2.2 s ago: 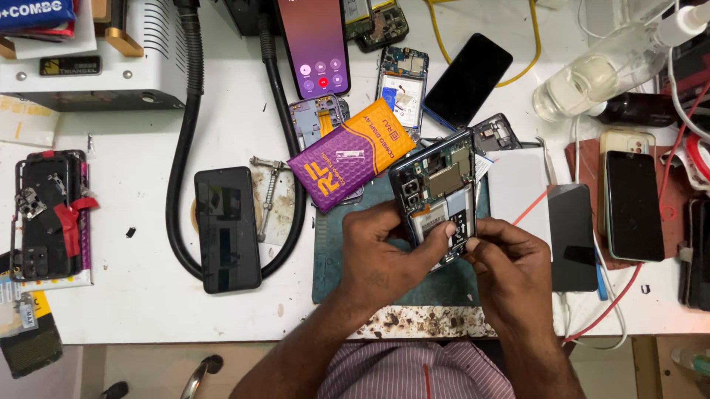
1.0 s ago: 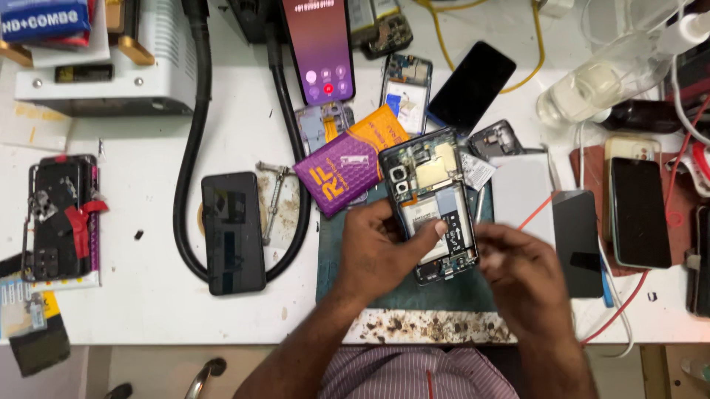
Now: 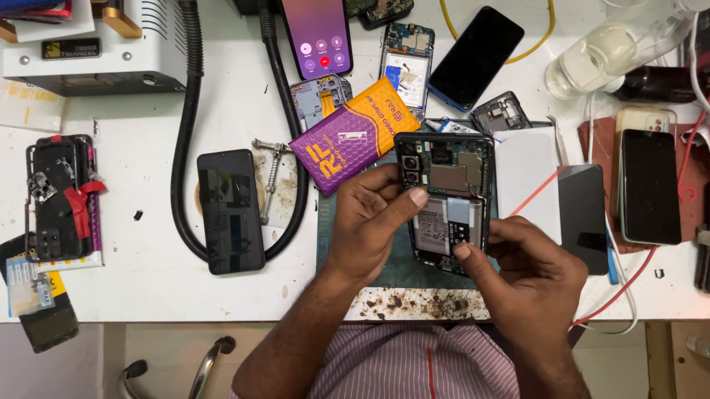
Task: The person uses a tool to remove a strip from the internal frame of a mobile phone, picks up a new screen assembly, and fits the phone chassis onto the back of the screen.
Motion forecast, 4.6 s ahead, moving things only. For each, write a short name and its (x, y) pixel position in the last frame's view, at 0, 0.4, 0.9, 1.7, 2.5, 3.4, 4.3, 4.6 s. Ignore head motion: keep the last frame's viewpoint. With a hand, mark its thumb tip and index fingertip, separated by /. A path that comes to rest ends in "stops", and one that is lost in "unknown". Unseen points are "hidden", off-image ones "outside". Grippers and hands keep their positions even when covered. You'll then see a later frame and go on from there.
open-backed phone with new RF screen: (446, 203) (434, 204) (446, 202) (400, 160) (391, 160) (437, 180) (437, 225) (411, 186)
left hand: (415, 198)/(424, 189) (410, 194)/(420, 182) (416, 198)/(427, 182) (396, 169)/(392, 163) (383, 169)/(382, 158) (435, 216)/(432, 192) (434, 234)/(436, 227) (394, 191)/(399, 186)
right hand: (464, 248)/(480, 225) (450, 254)/(470, 228) (463, 245)/(477, 223) (498, 222)/(501, 195) (428, 243)/(429, 206) (454, 226)/(458, 217) (482, 229)/(512, 179) (471, 248)/(492, 216)

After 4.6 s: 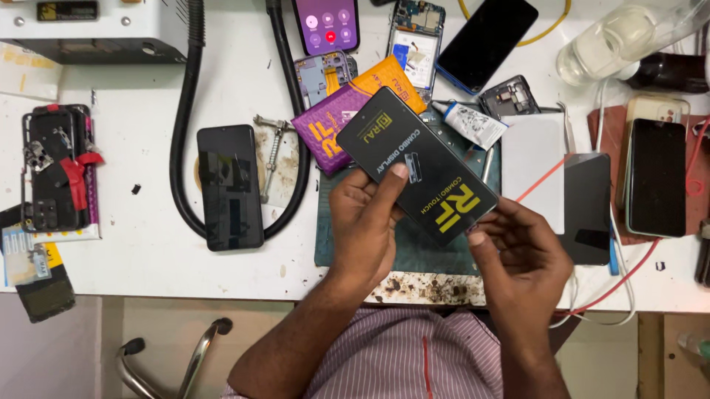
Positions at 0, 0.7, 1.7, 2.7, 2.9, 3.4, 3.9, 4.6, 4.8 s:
open-backed phone with new RF screen: (417, 166) (416, 164) (412, 166) (426, 188) (425, 187) (443, 195) (472, 216) (466, 216) (456, 200)
left hand: (399, 171)/(405, 165) (412, 178)/(413, 181) (397, 176)/(401, 168) (397, 193)/(411, 179) (398, 192)/(414, 179) (438, 201)/(441, 192) (456, 234)/(451, 229) (457, 240)/(442, 235) (452, 211)/(453, 200)
right hand: (475, 232)/(498, 200) (466, 225)/(494, 191) (496, 224)/(517, 190) (477, 229)/(499, 210) (475, 230)/(499, 211) (479, 207)/(496, 173) (481, 205)/(498, 172) (480, 206)/(499, 163) (473, 213)/(500, 153)

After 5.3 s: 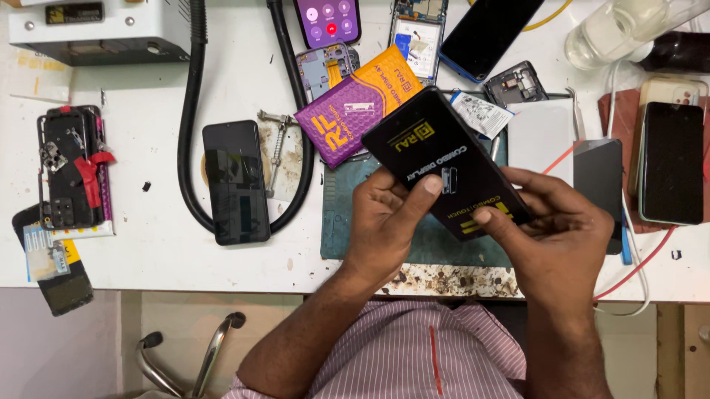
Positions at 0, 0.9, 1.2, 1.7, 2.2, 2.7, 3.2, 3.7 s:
open-backed phone with new RF screen: (446, 166) (491, 208) (492, 210) (478, 226) (465, 211) (468, 197) (470, 196) (483, 220)
left hand: (429, 187)/(437, 175) (429, 202)/(424, 172) (421, 205)/(416, 169) (427, 233)/(407, 167) (418, 208)/(411, 192) (419, 188)/(448, 177) (419, 189)/(441, 177) (437, 223)/(428, 200)
right hand: (479, 211)/(504, 174) (529, 221)/(556, 202) (533, 219)/(553, 213) (522, 233)/(542, 218) (496, 230)/(531, 195) (491, 214)/(528, 191) (500, 217)/(543, 202) (526, 225)/(550, 205)

